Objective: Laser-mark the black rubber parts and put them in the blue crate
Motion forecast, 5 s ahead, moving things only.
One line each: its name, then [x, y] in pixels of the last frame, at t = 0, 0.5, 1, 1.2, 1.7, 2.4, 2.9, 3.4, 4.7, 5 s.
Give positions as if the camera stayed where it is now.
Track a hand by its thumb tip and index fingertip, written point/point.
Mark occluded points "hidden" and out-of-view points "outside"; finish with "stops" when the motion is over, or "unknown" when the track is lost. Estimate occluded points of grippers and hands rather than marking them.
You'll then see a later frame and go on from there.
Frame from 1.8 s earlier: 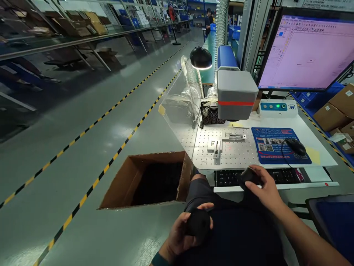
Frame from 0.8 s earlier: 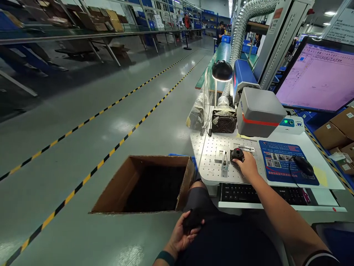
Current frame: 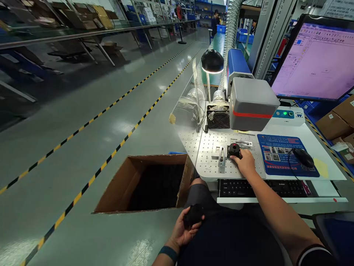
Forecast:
right hand: [232, 155]/[237, 155] [232, 156]/[236, 154] [241, 165]/[243, 158] [253, 186]/[248, 176] [253, 202]/[247, 193] [237, 157]/[242, 148] [235, 156]/[240, 147] [244, 165]/[246, 156] [248, 174]/[249, 164] [234, 159]/[241, 147]

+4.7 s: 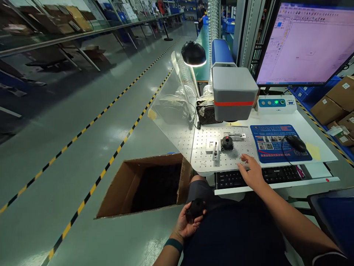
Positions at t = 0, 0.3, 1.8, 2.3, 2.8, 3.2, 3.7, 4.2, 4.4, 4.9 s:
black rubber part: [227, 143] [226, 144] outside hidden hidden hidden hidden hidden hidden hidden
black rubber part: [195, 210] [194, 211] hidden hidden [224, 210] [217, 209] [225, 145] stops
right hand: [240, 165]/[241, 155] [226, 152]/[233, 140] outside unknown

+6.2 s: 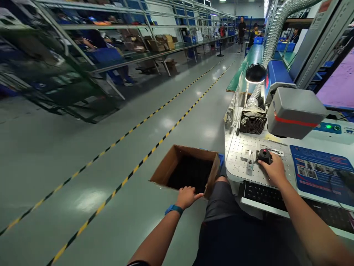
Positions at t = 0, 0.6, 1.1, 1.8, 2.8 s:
left hand: [194, 196]/[192, 191] [203, 192]/[196, 193] stops
right hand: [259, 160]/[266, 152] [277, 209]/[273, 201] [270, 209]/[270, 199] [275, 199]/[275, 191] [260, 159]/[267, 151]

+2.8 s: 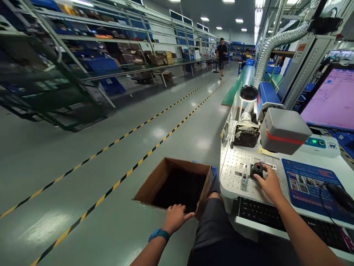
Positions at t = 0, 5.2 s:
left hand: [194, 212]/[185, 215] [181, 189]/[175, 185]
right hand: [257, 174]/[263, 166] outside

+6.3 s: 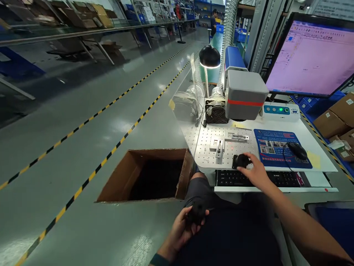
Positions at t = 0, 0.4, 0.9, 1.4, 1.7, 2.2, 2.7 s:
black rubber part: [241, 161] [231, 142] stops
black rubber part: [196, 214] [190, 206] [192, 205] [191, 206] [193, 207] stops
left hand: [194, 207]/[204, 207] [189, 203]/[199, 202] [190, 200]/[200, 200] [191, 202]/[200, 201] [192, 203]/[201, 202] stops
right hand: [239, 168]/[242, 155] [231, 147]/[233, 136] [228, 147]/[231, 135] [230, 149]/[234, 141] [230, 149]/[233, 143] [238, 155]/[243, 146] [248, 186]/[244, 179]

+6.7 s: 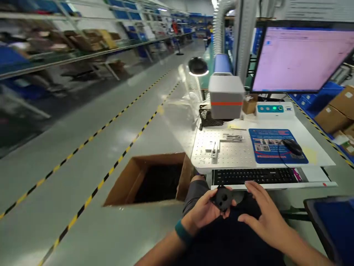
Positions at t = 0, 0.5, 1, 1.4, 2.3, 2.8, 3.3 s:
black rubber part: [223, 198] [212, 185] [224, 144] stops
left hand: [218, 190]/[232, 193] [203, 197]/[211, 187] [193, 200]/[195, 202] [194, 198]/[196, 201] [192, 199]/[196, 202] [196, 201]/[198, 201] [199, 200]/[200, 201]
right hand: [245, 217]/[249, 187] [216, 189]/[219, 172] [223, 148]/[227, 138] [221, 147]/[227, 136] [223, 149]/[229, 139] [240, 166]/[235, 161] [244, 188]/[238, 185]

